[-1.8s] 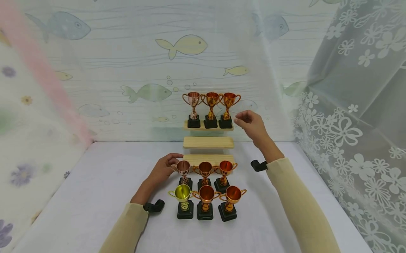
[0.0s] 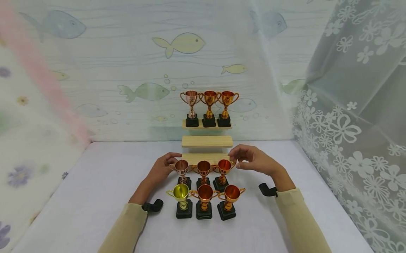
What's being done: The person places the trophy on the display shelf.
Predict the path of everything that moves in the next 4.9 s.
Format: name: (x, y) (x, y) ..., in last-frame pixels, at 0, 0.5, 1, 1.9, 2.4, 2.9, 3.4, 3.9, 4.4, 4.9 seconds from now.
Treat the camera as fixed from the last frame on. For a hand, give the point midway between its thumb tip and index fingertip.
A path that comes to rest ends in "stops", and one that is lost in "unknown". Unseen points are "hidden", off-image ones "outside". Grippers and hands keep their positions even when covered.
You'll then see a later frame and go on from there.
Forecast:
orange-bronze trophy with black base: (223, 175) (223, 175) (223, 175) (223, 174) (224, 171) (226, 167) (226, 162) (225, 154) (221, 147) (211, 137)
right hand: (231, 162) (225, 173) (223, 176) (223, 175) (223, 172) (226, 169) (226, 163) (224, 157) (218, 148) (209, 139)

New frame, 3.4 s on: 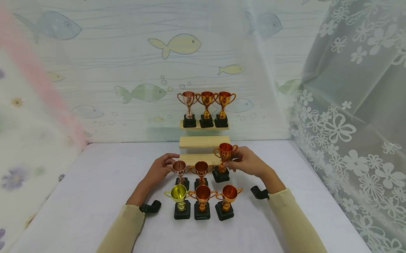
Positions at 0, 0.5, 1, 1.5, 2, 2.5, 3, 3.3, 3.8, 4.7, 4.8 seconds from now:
orange-bronze trophy with black base: (223, 162) (223, 154) (218, 147) (208, 138) (199, 131) (194, 130) (191, 128) stops
right hand: (223, 164) (221, 157) (216, 148) (207, 139) (197, 133) (192, 132) (189, 129) (188, 130) (187, 130) (195, 133) (197, 134)

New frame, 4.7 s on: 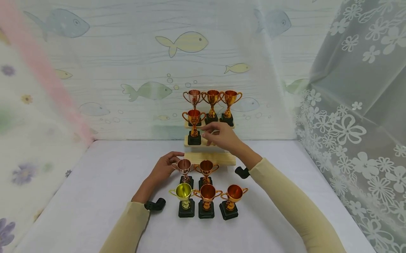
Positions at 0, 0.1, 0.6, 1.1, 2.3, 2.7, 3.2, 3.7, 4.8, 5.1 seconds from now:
orange-bronze trophy with black base: (232, 202) (232, 202) (232, 202) (232, 202) (232, 202) (232, 202) (232, 202) (232, 202) (233, 193) (234, 187)
right hand: (200, 132) (203, 133) (214, 142) (223, 157) (230, 188) (228, 195) (228, 201) (228, 202) (232, 192) (232, 187)

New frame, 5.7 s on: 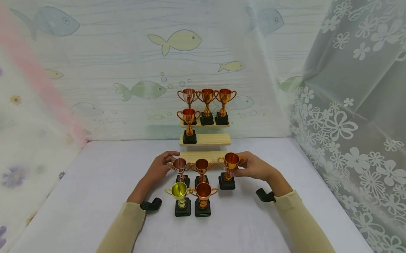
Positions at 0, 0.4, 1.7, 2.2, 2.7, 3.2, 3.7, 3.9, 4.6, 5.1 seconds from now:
orange-bronze trophy with black base: (229, 171) (229, 162) (220, 136) (213, 128) (209, 126) stops
right hand: (227, 171) (227, 163) (218, 138) (212, 130) (208, 129) (207, 128) (207, 127) (210, 126) (215, 142) (213, 154)

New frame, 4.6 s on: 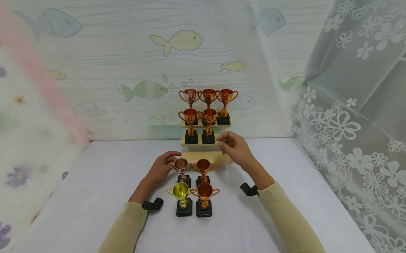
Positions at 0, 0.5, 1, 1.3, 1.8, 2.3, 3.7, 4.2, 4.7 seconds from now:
orange-bronze trophy with black base: (203, 174) (203, 174) (203, 174) (203, 174) (203, 174) (203, 173) (215, 161) (219, 150) (223, 142)
right hand: (217, 142) (214, 154) (209, 170) (207, 173) (202, 175) (202, 176) (213, 162) (217, 152) (221, 144)

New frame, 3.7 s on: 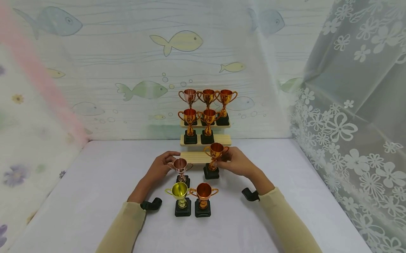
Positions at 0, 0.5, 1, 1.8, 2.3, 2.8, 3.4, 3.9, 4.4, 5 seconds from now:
orange-bronze trophy with black base: (214, 161) (219, 151) (222, 143) (228, 130) (227, 127) stops
right hand: (212, 162) (216, 152) (220, 144) (225, 132) (225, 129) (223, 128) (223, 129) (223, 130) (231, 133) (228, 148)

